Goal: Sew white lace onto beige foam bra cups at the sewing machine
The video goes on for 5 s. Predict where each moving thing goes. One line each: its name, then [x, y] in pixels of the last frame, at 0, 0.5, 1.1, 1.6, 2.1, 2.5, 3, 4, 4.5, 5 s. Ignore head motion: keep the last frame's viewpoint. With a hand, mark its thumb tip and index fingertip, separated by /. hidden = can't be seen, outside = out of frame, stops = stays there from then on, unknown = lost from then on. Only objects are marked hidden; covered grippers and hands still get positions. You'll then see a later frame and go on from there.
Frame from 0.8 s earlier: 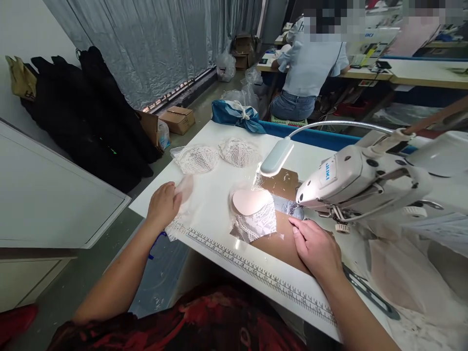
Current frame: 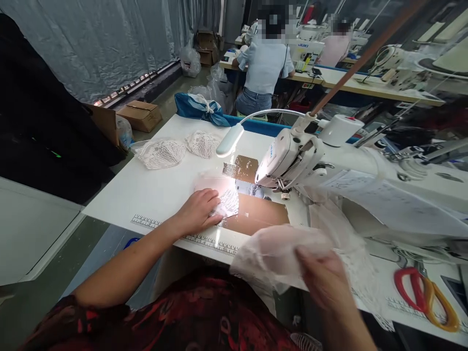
beige foam bra cup with white lace: [216, 197] [170, 185] stops
beige foam bra cup with white lace: [278, 253] [238, 248] [244, 260] [236, 250] [239, 250] [239, 253] [241, 238] [239, 246] [236, 250] [235, 254]
left hand: [223, 215]/[222, 204] [223, 252]/[241, 238] [234, 253]/[239, 218] [217, 219]/[228, 231] [237, 244]/[239, 234] [218, 245]/[219, 244] [238, 252]/[241, 240] [220, 259]/[206, 264] [218, 244]/[226, 247] [237, 251]/[238, 248]
right hand: [299, 249]/[286, 236] [242, 253]/[244, 261] [246, 261]/[247, 253] [255, 243]/[245, 242] [249, 248]/[241, 237] [254, 248]/[249, 246] [247, 236]/[244, 235] [261, 236]/[259, 234] [240, 250]/[238, 249] [242, 240]/[241, 245]

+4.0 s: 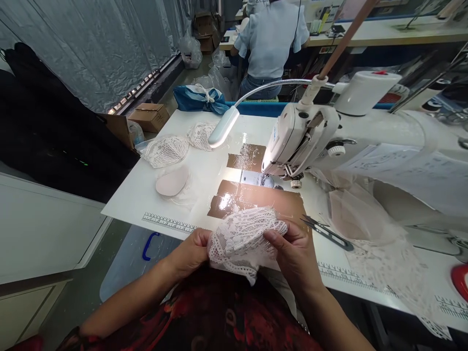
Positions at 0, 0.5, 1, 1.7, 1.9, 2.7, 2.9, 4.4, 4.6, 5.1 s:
beige foam bra cup with white lace: [244, 242] [240, 245] [239, 250] [240, 249] [243, 250] [228, 172] [238, 180] [241, 176] [242, 177] [240, 213]
left hand: [224, 256]/[210, 261] [221, 240]/[229, 243] [241, 247]/[242, 243] [247, 229]/[243, 236] [250, 232]/[248, 237] [229, 176]/[225, 184] [253, 194]/[252, 199] [257, 184]/[261, 178] [251, 183]/[258, 176] [245, 188]/[253, 178]
right hand: [266, 230]/[265, 229] [244, 246]/[242, 245] [246, 235]/[246, 240] [248, 229]/[250, 226] [252, 227]/[254, 234] [285, 210]/[280, 208] [278, 201]/[269, 199] [275, 200]/[260, 189] [276, 200]/[261, 190] [270, 205]/[257, 201]

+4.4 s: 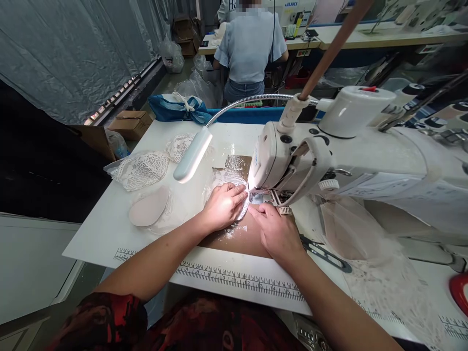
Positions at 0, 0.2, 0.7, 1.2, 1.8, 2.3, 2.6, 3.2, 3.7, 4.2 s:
beige foam bra cup with white lace: [227, 194] [228, 195] [227, 243] [228, 244] [235, 246] [237, 244] [235, 237] [230, 223] stops
left hand: [244, 203]/[249, 195] [238, 202]/[245, 192] [230, 212]/[239, 199] [236, 225]/[226, 215] [237, 232]/[239, 225] [243, 226]/[248, 209] [241, 220]/[250, 205] [241, 223]/[239, 221] [235, 218]/[234, 222] [236, 219]/[232, 222]
right hand: [265, 219]/[249, 207] [266, 219]/[249, 208] [260, 227]/[245, 222] [259, 227]/[246, 224] [264, 229]/[253, 231] [264, 222]/[252, 216] [265, 222]/[251, 211] [267, 220]/[255, 215] [266, 233]/[250, 225] [260, 235]/[248, 232]

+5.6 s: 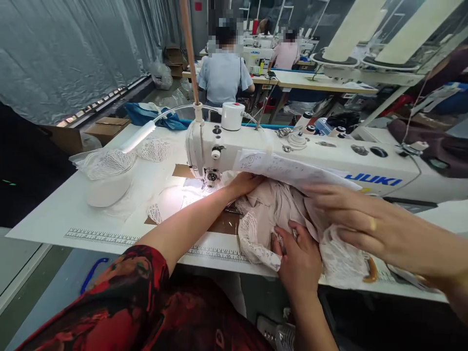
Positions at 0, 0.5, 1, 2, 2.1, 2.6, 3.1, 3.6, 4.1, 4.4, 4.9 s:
black thread snips: [233, 209] [233, 209] [233, 209] [233, 209] [233, 209] [233, 209] [233, 209] [233, 209] [201, 220] [222, 212] [221, 207]
bundle of lace and mesh pieces: [289, 222] [272, 219] [274, 223] [288, 215] [290, 218] [288, 217] [289, 216] [286, 218] [280, 223] stops
right hand: [277, 236]/[276, 229] [274, 230]/[277, 212] [272, 209]/[283, 190] [243, 215]/[246, 198] [249, 213]/[251, 200] [255, 216]/[251, 204] [252, 227]/[247, 216] [248, 247]/[247, 230] [203, 235]/[198, 223] [225, 219]/[223, 212] [208, 207]/[200, 205]

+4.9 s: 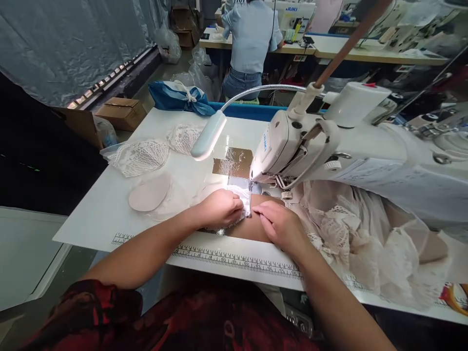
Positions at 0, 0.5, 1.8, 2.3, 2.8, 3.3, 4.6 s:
beige foam bra cup with white lace: [227, 202] [226, 202] [227, 202] [226, 204] [227, 205] [227, 201] [226, 181]
black thread snips: [283, 234] [281, 244] stops
left hand: [242, 212]/[235, 214] [240, 210]/[235, 213] [242, 220]/[251, 217] [245, 209]/[250, 202] [243, 207]/[250, 201] [237, 205]/[250, 197] [238, 190]/[250, 187]
right hand: [265, 214]/[252, 210] [259, 220]/[247, 215] [265, 220]/[254, 219] [262, 220]/[251, 217] [263, 219]/[253, 219] [261, 214]/[253, 213] [262, 204]/[249, 196]

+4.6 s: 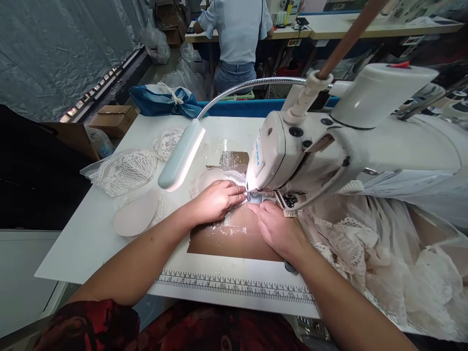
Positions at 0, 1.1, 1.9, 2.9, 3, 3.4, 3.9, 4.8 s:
beige foam bra cup with white lace: [220, 192] [223, 213] [226, 209] [225, 196] stops
left hand: [234, 202]/[247, 197] [237, 213]/[239, 210] [240, 213]/[248, 203] [239, 208]/[246, 199] [239, 209]/[245, 200] [239, 220]/[245, 212] [243, 218]/[246, 212] [241, 211]/[235, 213]

